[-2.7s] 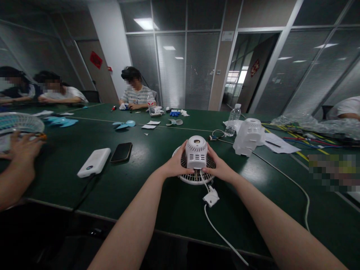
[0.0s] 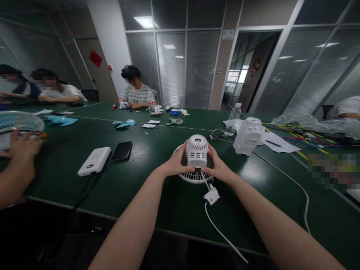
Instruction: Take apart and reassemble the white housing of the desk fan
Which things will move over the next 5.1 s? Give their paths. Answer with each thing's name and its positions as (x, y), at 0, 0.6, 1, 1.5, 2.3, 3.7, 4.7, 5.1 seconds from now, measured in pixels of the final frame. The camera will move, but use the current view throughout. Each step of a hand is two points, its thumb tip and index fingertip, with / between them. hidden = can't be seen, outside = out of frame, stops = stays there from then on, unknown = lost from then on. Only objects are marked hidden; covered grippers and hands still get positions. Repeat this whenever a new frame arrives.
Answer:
left hand: (193, 170)/(189, 139) (194, 171)/(189, 139) (193, 168)/(189, 139) (191, 167)/(189, 139) (192, 167)/(189, 139) (194, 172)/(189, 139) (191, 156)/(187, 145) (192, 157)/(186, 143)

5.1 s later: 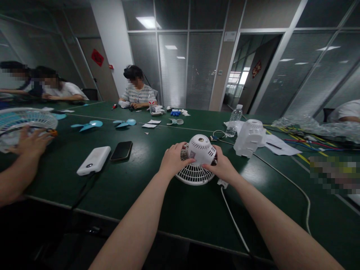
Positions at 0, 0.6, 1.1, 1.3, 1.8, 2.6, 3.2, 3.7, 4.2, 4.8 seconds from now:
white vented motor housing: (201, 150) (202, 150) (202, 150) (202, 150) (201, 152) (195, 152) (196, 152) (200, 150) stops
left hand: (193, 159)/(186, 144) (193, 160)/(189, 148) (192, 158)/(190, 147) (191, 156)/(190, 146) (187, 153)/(187, 146) (181, 154)/(185, 145) (186, 159)/(188, 140) (190, 160)/(188, 142) (192, 162)/(189, 146) (190, 157)/(189, 146)
right hand: (204, 165)/(210, 146) (205, 161)/(212, 143) (205, 160)/(211, 145) (209, 157)/(213, 143) (216, 152)/(218, 143) (210, 156)/(209, 150) (204, 163)/(207, 150) (214, 155)/(211, 147) (209, 157)/(212, 146) (206, 162)/(211, 144)

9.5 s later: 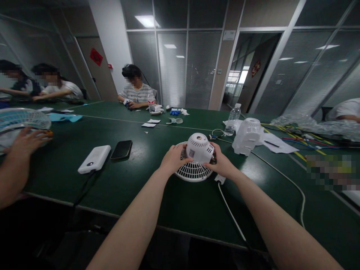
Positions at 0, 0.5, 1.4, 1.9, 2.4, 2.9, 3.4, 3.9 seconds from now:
white vented motor housing: (200, 149) (200, 148) (194, 149) (194, 151) (190, 152) (187, 152) (191, 152) (188, 148)
white fan grille with motor and cord: (194, 164) (193, 163) (188, 168) (187, 166) (186, 167) (186, 170) (187, 168) (187, 166)
left hand: (190, 158)/(187, 146) (189, 157)/(186, 144) (185, 158)/(183, 144) (182, 155)/(182, 142) (175, 151)/(179, 146) (175, 148)/(179, 145) (178, 151)/(182, 145) (180, 154)/(185, 145)
right hand: (205, 163)/(208, 143) (204, 163)/(209, 143) (196, 167)/(206, 145) (194, 170)/(208, 146) (193, 171)/(204, 151) (195, 174)/(201, 154) (188, 172)/(202, 151) (193, 169)/(203, 152)

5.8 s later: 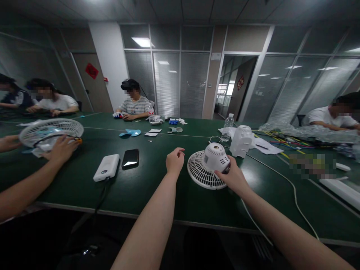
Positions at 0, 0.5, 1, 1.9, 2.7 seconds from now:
white vented motor housing: (216, 157) (278, 169) (282, 167) (285, 152) (249, 127)
white fan grille with motor and cord: (209, 170) (264, 180) (269, 178) (267, 175) (267, 175)
left hand: (180, 153)/(184, 150) (189, 160)/(192, 158) stops
right hand: (217, 170)/(225, 155) (272, 180)/(292, 171) (278, 174)/(298, 167) (281, 160)/(306, 150) (242, 133)/(258, 130)

